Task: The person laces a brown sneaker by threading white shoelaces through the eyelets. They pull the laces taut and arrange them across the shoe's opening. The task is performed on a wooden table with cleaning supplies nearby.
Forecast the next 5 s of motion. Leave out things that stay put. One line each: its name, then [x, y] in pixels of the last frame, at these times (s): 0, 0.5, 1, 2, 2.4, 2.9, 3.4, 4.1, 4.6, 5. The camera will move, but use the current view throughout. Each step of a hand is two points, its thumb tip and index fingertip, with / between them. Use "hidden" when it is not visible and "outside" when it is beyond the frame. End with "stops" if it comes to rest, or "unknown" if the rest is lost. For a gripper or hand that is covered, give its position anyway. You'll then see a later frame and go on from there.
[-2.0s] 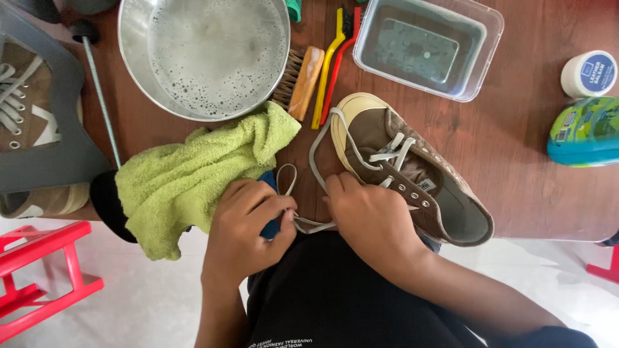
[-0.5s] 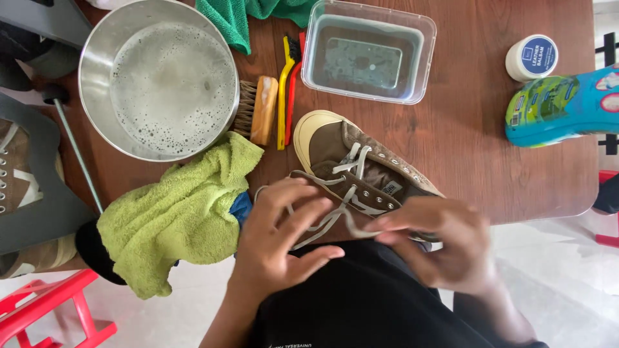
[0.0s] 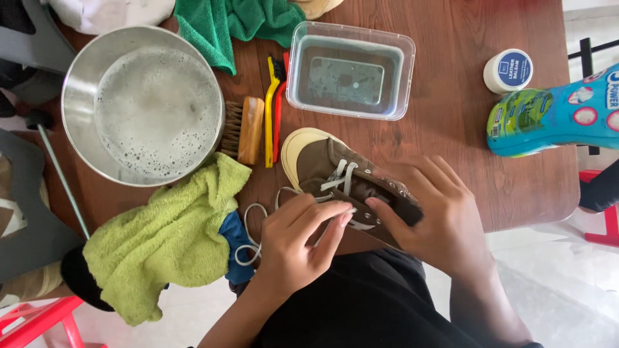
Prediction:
brown sneaker: [356, 187] [359, 182] [361, 178] [366, 178] [370, 176] [370, 177] [370, 177] [367, 184] stops
white shoelace: [334, 189] [347, 170] [351, 165] [346, 169] [350, 166] [350, 172] [355, 172] [344, 181] [351, 181] [343, 184]
left hand: [345, 215]/[350, 207] [365, 173]/[359, 180] [369, 169]/[360, 178] [357, 182]/[351, 172] [361, 180]/[356, 172] [356, 186]/[349, 172] [335, 191]/[329, 187] [325, 189]/[314, 195] [323, 195]/[314, 197] [327, 197]/[323, 192]
right hand: [370, 197]/[377, 175] [385, 168]/[378, 167] [380, 172]/[378, 168] [398, 137]/[395, 154] [370, 163]/[371, 168] [371, 166]/[363, 161] [441, 124]/[433, 131] [372, 166]/[377, 165] [461, 113]/[464, 139] [378, 176]/[361, 163]

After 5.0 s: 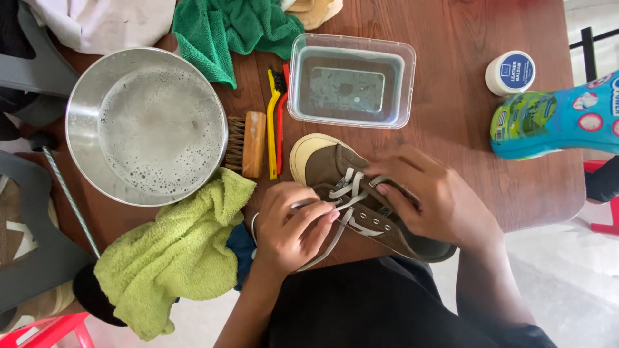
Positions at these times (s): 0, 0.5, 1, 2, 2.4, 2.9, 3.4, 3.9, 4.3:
white shoelace: [350, 197] [351, 197] [362, 191] [357, 185] [353, 190] [353, 193] [353, 191] [351, 192] [352, 197]
left hand: [335, 212]/[331, 207] [347, 213]/[332, 205] [338, 208]/[331, 204] [360, 219]/[334, 217] [359, 217]/[342, 226] [358, 217]/[339, 236] [355, 220]/[326, 241] [348, 234]/[317, 248] [341, 250]/[334, 267]
right hand: [385, 187]/[367, 174] [401, 173]/[398, 176] [446, 153]/[436, 142] [391, 181]/[372, 164] [377, 178]/[397, 181] [374, 179]/[386, 175] [376, 174]/[386, 181] [380, 162]/[394, 179] [383, 172]/[390, 142]

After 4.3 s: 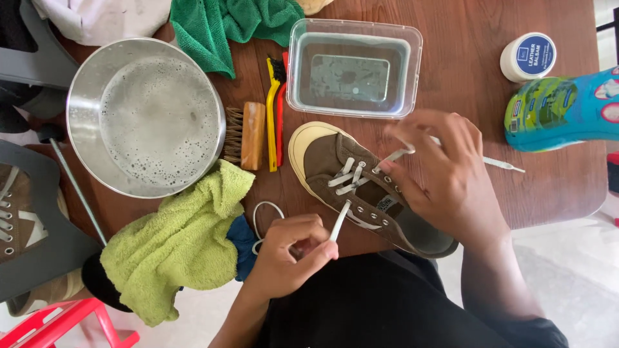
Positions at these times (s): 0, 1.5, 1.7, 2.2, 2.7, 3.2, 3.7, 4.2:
white shoelace: [350, 189] [352, 205] [349, 214] [347, 206] [351, 186] [365, 167] [362, 167] [360, 168]
left hand: [337, 243]/[331, 260] [354, 292]/[352, 253] [355, 275]/[363, 271] [322, 258]/[307, 220] [344, 230]/[346, 226] [368, 187]/[368, 181] [376, 191]/[382, 191] [384, 186]/[378, 184]
right hand: [382, 163]/[390, 131] [367, 285]/[364, 272] [369, 280]/[369, 263] [414, 224]/[411, 203] [410, 193]/[405, 187] [398, 184]/[395, 169] [405, 174]/[397, 169] [404, 173]/[397, 170]

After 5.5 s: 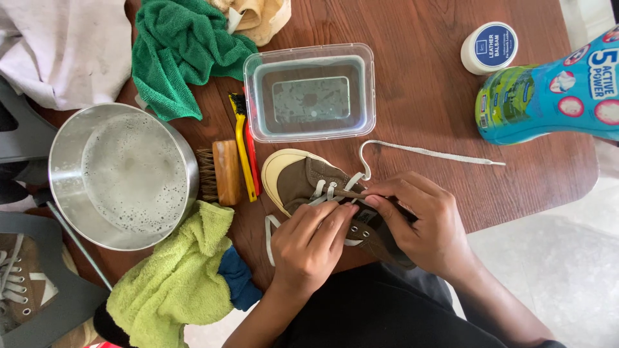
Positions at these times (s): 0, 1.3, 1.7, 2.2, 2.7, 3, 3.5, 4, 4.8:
white shoelace: [333, 193] [324, 197] [325, 196] [331, 208] [329, 210] [330, 210] [329, 210] [330, 211] [336, 214]
left hand: [353, 209]/[349, 207] [351, 205]/[352, 210] [355, 211]/[339, 212] [331, 232]/[321, 227] [323, 232]/[313, 222] [314, 237]/[307, 231] [323, 233]/[314, 228] [331, 237]/[315, 232] [328, 236]/[322, 235]
right hand: [372, 197]/[368, 195] [382, 190]/[365, 198] [357, 196]/[348, 194] [367, 193]/[366, 193] [367, 182]/[377, 196] [380, 172]/[397, 197] [379, 164]/[386, 185] [384, 150]/[392, 156] [413, 144]/[405, 154]

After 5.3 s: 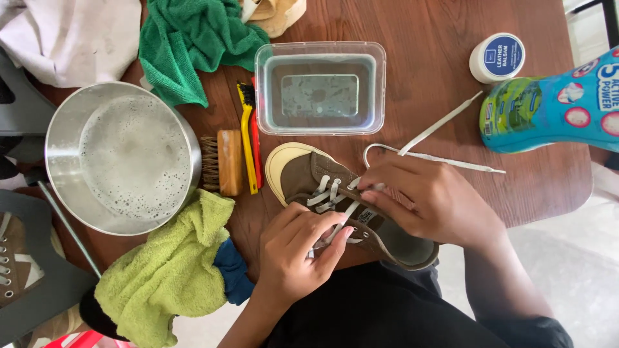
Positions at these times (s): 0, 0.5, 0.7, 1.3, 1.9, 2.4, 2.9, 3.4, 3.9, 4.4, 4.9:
white shoelace: [343, 203] [345, 205] [345, 205] [356, 204] [341, 203] [347, 204] [345, 204] [341, 205] [347, 205] [351, 200] [351, 196]
left hand: [349, 226]/[342, 218] [350, 228]/[342, 218] [348, 228]/[345, 216] [343, 227]/[341, 212] [358, 252]/[341, 225] [355, 245]/[328, 234] [334, 230]/[325, 238] [330, 229]/[327, 231] [351, 228]/[338, 213] [338, 224]/[337, 212] [343, 218]/[339, 211]
right hand: [367, 197]/[362, 185] [370, 193]/[378, 191] [369, 176]/[384, 185] [430, 103]/[439, 120] [363, 191]/[362, 180] [390, 155]/[390, 159] [398, 118]/[408, 125] [371, 176]/[364, 168] [371, 180]/[376, 184] [401, 149]/[406, 152] [391, 148]/[390, 141]

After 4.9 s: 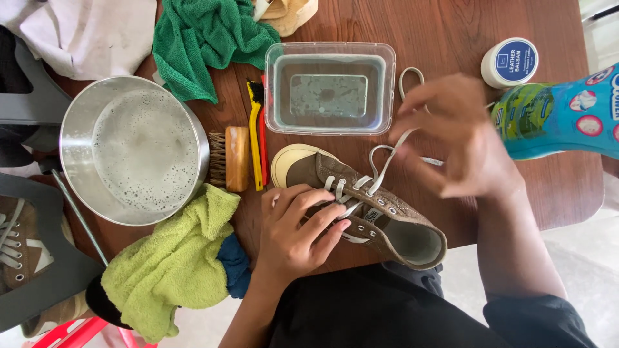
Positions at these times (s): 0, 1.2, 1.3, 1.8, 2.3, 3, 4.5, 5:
brown sneaker: [358, 205] [359, 205] [361, 206] [370, 205] [372, 202] [355, 210] [345, 207] [348, 212]
white shoelace: [356, 195] [358, 190] [359, 191] [384, 173] [370, 179] [337, 203] [358, 207] [341, 211]
left hand: [347, 216]/[343, 210] [364, 208]/[341, 214] [364, 207]/[342, 216] [375, 177]/[365, 175] [358, 176]/[358, 197] [302, 238]/[320, 249] [346, 228]/[348, 222] [335, 234]/[342, 231]
right hand: [397, 148]/[397, 141] [376, 175]/[378, 177] [384, 166]/[379, 171] [388, 185]/[393, 186] [385, 180]/[365, 170] [340, 284]/[351, 281] [378, 212]/[370, 211] [354, 238]/[357, 234]

